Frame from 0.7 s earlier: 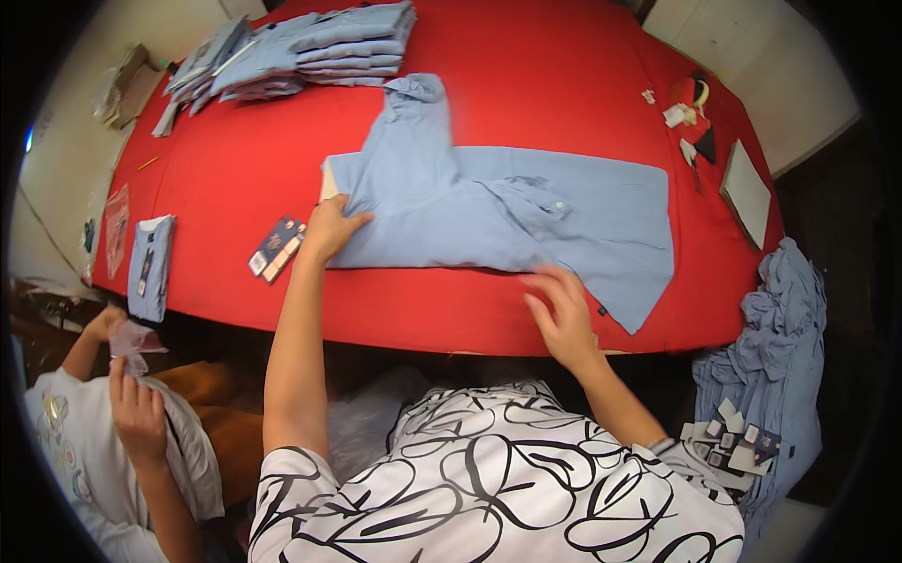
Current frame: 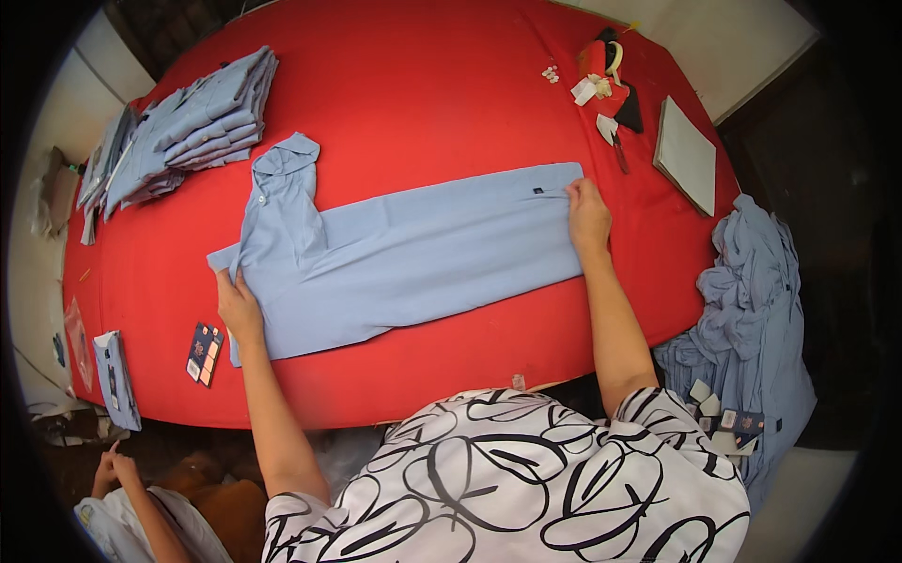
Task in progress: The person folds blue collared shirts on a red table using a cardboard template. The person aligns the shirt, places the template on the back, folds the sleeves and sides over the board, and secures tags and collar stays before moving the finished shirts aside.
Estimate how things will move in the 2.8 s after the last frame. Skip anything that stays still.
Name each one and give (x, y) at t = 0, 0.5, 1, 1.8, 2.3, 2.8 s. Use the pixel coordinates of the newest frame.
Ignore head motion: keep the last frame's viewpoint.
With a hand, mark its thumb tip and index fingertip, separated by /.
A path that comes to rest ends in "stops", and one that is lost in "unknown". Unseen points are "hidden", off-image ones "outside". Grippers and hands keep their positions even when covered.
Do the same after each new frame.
light blue collared shirt: (411, 256) (395, 262) (362, 262) (382, 260) (396, 261) (367, 262)
left hand: (237, 272)/(230, 268) (251, 274)/(241, 278) (267, 288)/(250, 262) (249, 289)/(249, 271) (353, 272)/(327, 241) (395, 277)/(385, 249)
right hand: (574, 185)/(581, 187) (552, 226)/(557, 204) (282, 157)/(280, 140) (405, 280)/(386, 255) (574, 231)/(599, 217) (465, 238)/(458, 211)

